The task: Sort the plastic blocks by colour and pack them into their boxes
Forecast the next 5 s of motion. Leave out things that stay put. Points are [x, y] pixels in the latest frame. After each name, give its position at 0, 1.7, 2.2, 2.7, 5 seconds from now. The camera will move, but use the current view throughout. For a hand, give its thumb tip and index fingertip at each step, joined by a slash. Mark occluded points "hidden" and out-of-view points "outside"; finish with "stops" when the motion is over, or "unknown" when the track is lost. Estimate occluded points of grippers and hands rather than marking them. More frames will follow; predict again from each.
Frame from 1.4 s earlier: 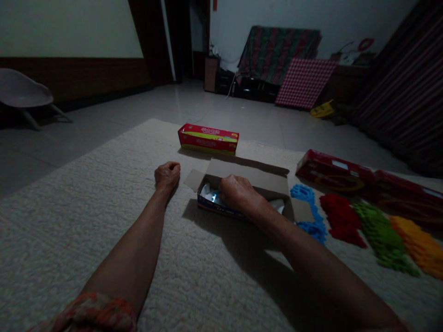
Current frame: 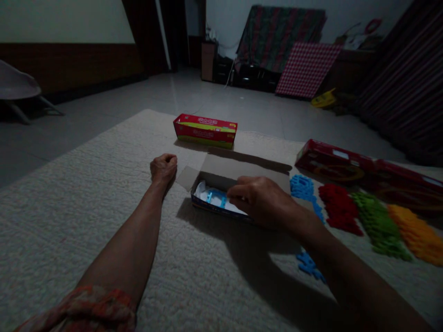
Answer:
blue plastic frame block: hidden [314, 215] [337, 211] [241, 201] [238, 205]
right hand: [235, 199]/[233, 205] [321, 220]/[317, 214] [340, 204]/[340, 204] [247, 196]/[248, 196] [343, 200]/[343, 200]

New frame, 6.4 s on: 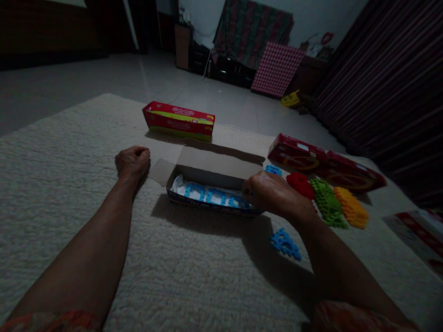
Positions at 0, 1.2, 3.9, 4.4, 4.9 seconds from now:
blue plastic window block: hidden hidden [283, 192] [293, 194] [280, 175]
right hand: [249, 194]/[248, 198] [243, 206]/[241, 205] [286, 200]/[283, 198] [297, 191]/[294, 189] [286, 169]/[281, 169]

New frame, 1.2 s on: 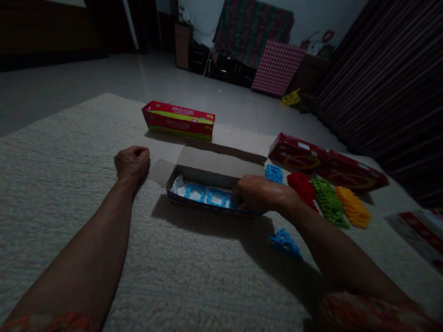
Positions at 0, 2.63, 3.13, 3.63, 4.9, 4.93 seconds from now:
blue plastic window block: hidden [284, 192] [294, 194] [281, 175] [247, 197] [246, 197]
right hand: [244, 205]/[242, 205] [287, 199]/[285, 197] [299, 190]/[296, 188] [288, 168]/[283, 168] [252, 198]/[248, 200] [252, 199]/[246, 199]

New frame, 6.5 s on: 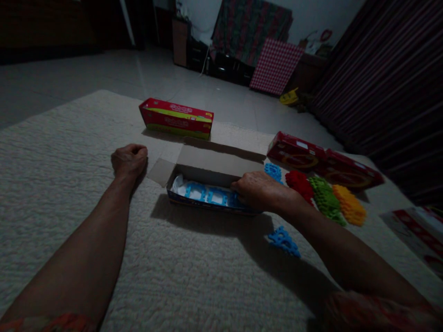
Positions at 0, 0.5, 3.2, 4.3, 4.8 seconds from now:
blue square plastic block: hidden hidden [280, 190] [284, 214] [312, 201]
right hand: [242, 193]/[239, 194] [241, 192]/[237, 193] [283, 193]/[280, 188] [290, 223]/[287, 216] [305, 209]/[308, 203]

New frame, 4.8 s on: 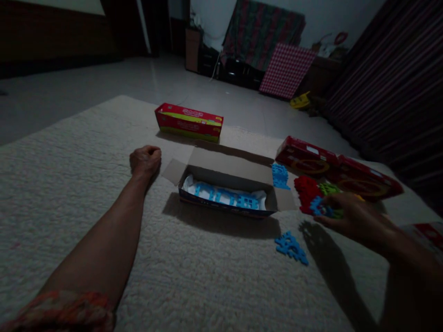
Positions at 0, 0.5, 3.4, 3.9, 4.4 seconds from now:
blue square plastic block: [321, 207] [235, 184] [224, 197] stops
blue plastic window block: hidden hidden [287, 214] [288, 215] [311, 194]
right hand: [313, 214]/[317, 208] [238, 194]/[234, 184] [295, 206]/[293, 205] [292, 222]/[288, 210] [305, 203]/[308, 197]

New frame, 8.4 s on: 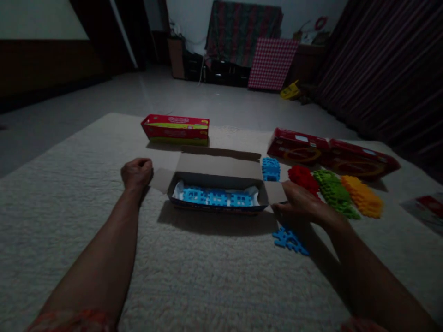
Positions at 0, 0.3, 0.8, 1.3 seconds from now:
blue plastic window block: hidden [295, 174] [216, 184] [209, 186]
right hand: [277, 203]/[274, 194] [290, 181]/[294, 170] [221, 193]/[216, 180] [212, 196]/[208, 184]

